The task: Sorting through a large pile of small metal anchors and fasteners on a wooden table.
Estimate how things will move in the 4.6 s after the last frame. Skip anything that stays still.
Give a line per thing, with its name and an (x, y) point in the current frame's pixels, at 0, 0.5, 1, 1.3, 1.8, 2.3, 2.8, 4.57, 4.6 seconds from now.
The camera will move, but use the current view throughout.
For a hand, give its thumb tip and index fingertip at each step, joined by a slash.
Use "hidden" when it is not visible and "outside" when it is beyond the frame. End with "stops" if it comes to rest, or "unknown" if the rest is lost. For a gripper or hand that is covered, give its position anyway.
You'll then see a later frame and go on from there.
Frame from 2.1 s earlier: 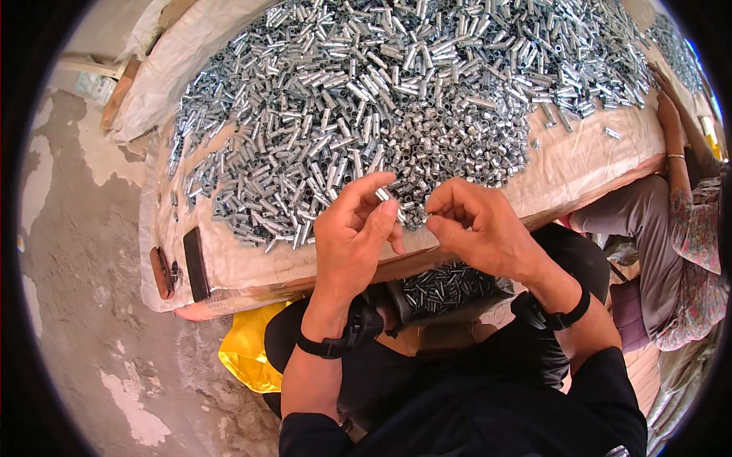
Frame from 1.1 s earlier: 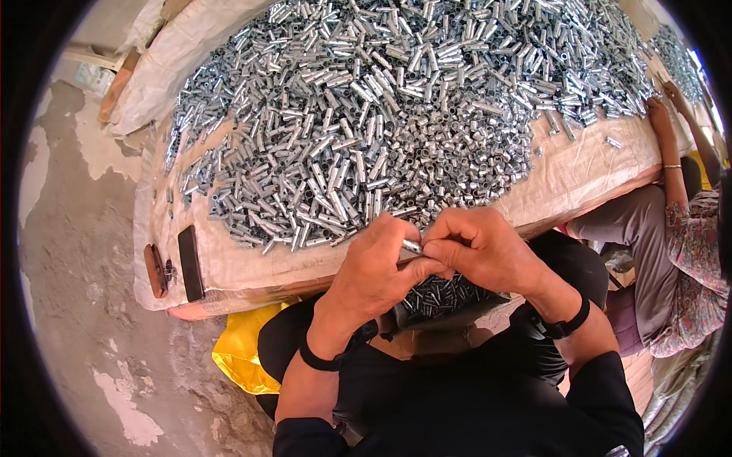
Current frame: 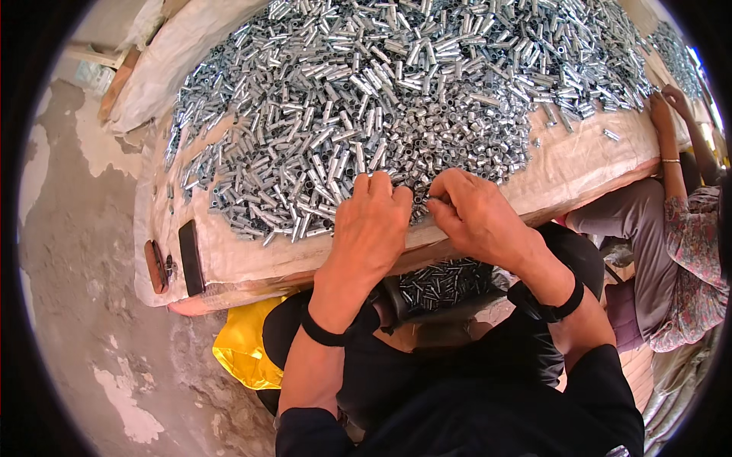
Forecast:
metal anchor sleeve: hidden (391, 203) (404, 214) (405, 221) hidden hidden hidden hidden hidden
metal anchor sleeve: hidden hidden hidden hidden hidden hidden (393, 209) (432, 274) (436, 280)
left hand: (400, 208)/(398, 203) (392, 195)/(390, 184) (396, 204)/(403, 208) (429, 227)/(412, 210) (435, 259)/(414, 244) (393, 219)/(378, 206) (405, 217)/(395, 202) (442, 278)/(425, 265) (442, 282)/(427, 270)
right hand: (435, 204)/(442, 197) (431, 217)/(434, 210) (421, 223)/(424, 216) (425, 225)/(428, 224) (440, 221)/(450, 213) (452, 228)/(442, 215) (433, 218)/(439, 209) (441, 209)/(446, 210) (441, 207)/(447, 205)

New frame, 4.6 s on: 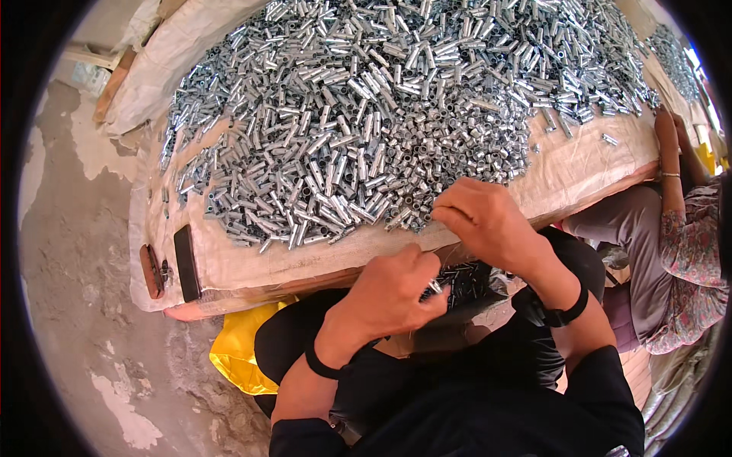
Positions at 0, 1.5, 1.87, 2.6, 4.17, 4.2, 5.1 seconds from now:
metal anchor sleeve: hidden (387, 220) (404, 224) (418, 266) hidden hidden hidden
left hand: (440, 289)/(425, 278) (390, 212)/(379, 201) (396, 213)/(393, 214) (437, 276)/(415, 256) (393, 227)/(394, 207) (393, 227)/(394, 205) (404, 232)/(404, 217)
right hand: (440, 214)/(445, 212) (430, 231)/(429, 222) (426, 235)/(424, 224) (427, 257)/(432, 255) (436, 222)/(441, 211) (436, 221)/(440, 211) (432, 223)/(427, 215)

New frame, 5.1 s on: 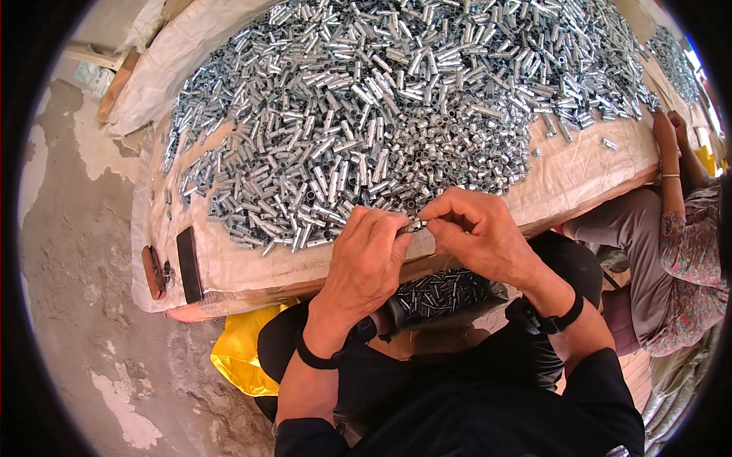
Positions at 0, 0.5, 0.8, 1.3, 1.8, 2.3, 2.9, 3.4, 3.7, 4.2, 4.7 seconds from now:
small metal cone nut: hidden hidden hidden hidden hidden hidden hidden (422, 219) (420, 240) hidden hidden
left hand: (406, 236)/(406, 221) (410, 234)/(411, 221) (412, 236)/(419, 222) (433, 250)/(419, 230) (428, 267)/(415, 248) (387, 231)/(383, 214) (383, 231)/(387, 212) (389, 249)/(391, 237) (395, 254)/(398, 240) (402, 245)/(406, 228) (423, 265)/(412, 249)
right hand: (433, 228)/(428, 220) (435, 229)/(431, 221) (439, 233)/(434, 227) (438, 235)/(436, 231) (435, 228)/(436, 222) (442, 225)/(439, 218) (439, 232)/(434, 226) (435, 228)/(430, 216) (432, 242)/(425, 232) (433, 235)/(431, 231) (431, 254)/(434, 247)

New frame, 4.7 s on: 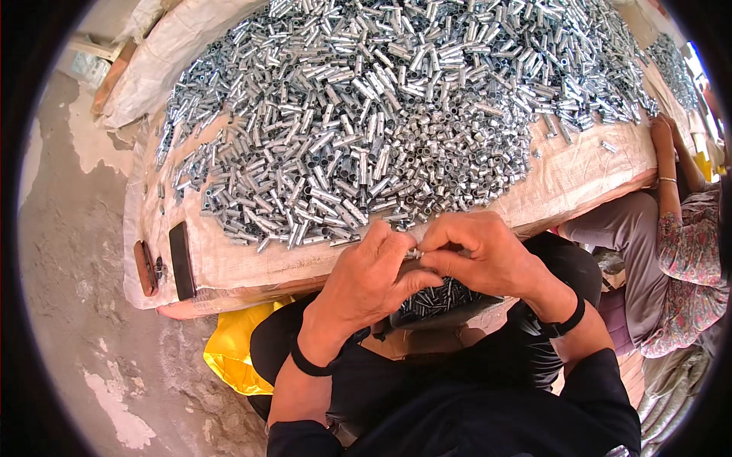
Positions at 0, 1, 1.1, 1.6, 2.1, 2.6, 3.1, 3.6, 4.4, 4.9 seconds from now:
left hand: (422, 264)/(412, 248) (390, 234)/(391, 222) (391, 232)/(394, 221) (397, 239)/(406, 225) (401, 239)/(408, 224) (408, 238)/(411, 223) (432, 281)/(420, 278) (352, 253)/(333, 217) (382, 240)/(374, 206) (391, 229)/(395, 214)
right hand: (431, 253)/(434, 246) (440, 226)/(435, 220) (439, 225)/(434, 218) (437, 230)/(435, 223) (435, 233)/(432, 227) (428, 235)/(428, 228) (454, 225)/(462, 228) (459, 227)/(464, 216) (468, 231)/(461, 213) (444, 220)/(448, 212)

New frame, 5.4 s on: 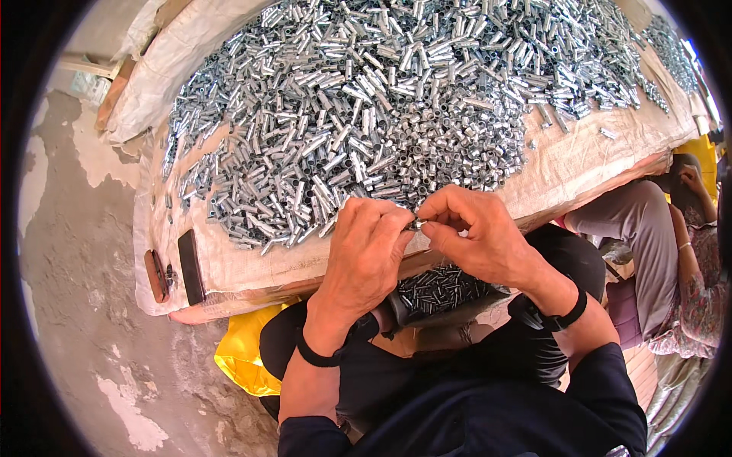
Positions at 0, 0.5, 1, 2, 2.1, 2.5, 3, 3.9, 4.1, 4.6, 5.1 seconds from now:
metal anchor sleeve: (409, 226) (411, 230) (404, 250) hidden hidden hidden hidden hidden hidden hidden hidden
metal anchor sleeve: hidden hidden hidden hidden hidden (389, 209) (405, 220) (429, 274) hidden hidden hidden
left hand: (405, 233)/(408, 217) (413, 236)/(410, 222) (437, 276)/(407, 244) (394, 225)/(397, 211) (398, 225)/(401, 211) (392, 208)/(389, 186) (397, 216)/(400, 214) (431, 278)/(425, 258) (406, 230)/(401, 202) (389, 217)/(392, 197) (389, 224)/(390, 207)
right hand: (429, 227)/(428, 219) (426, 229)/(426, 225) (423, 251)/(428, 254) (436, 215)/(434, 206) (434, 212)/(439, 203) (430, 224)/(430, 217) (426, 229)/(426, 223) (443, 211)/(452, 209) (447, 227)/(448, 220) (441, 234)/(433, 219) (436, 239)/(427, 225)

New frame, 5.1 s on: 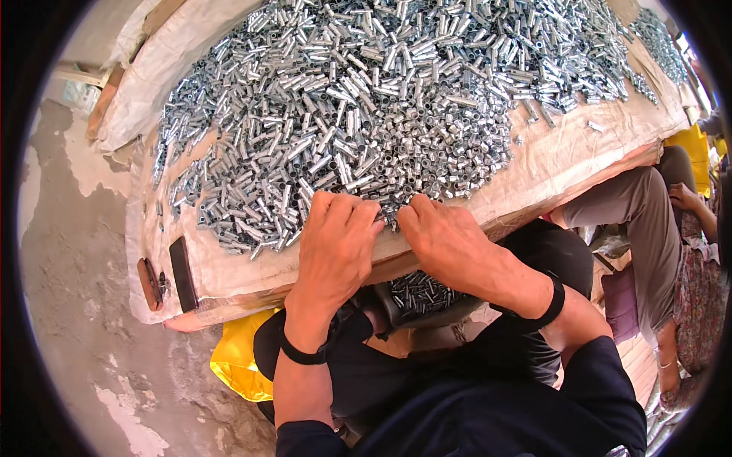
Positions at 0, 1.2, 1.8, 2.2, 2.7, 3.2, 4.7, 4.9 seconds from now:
metal anchor sleeve: hidden (394, 228) (405, 267) hidden hidden hidden hidden hidden
metal anchor sleeve: hidden hidden hidden hidden hidden (386, 223) (394, 241) (406, 268)
left hand: (375, 225)/(376, 208) (388, 240)/(388, 221) (405, 270)/(396, 257) (402, 249)/(395, 232) (382, 228)/(380, 213) (380, 238)/(385, 211) (407, 254)/(397, 234) (414, 264)/(398, 256)
right hand: (423, 239)/(414, 225) (408, 232)/(412, 226) (413, 253)/(417, 253) (434, 216)/(439, 211) (431, 232)/(420, 221) (414, 234)/(405, 222) (412, 242)/(417, 240) (421, 220)/(427, 221)

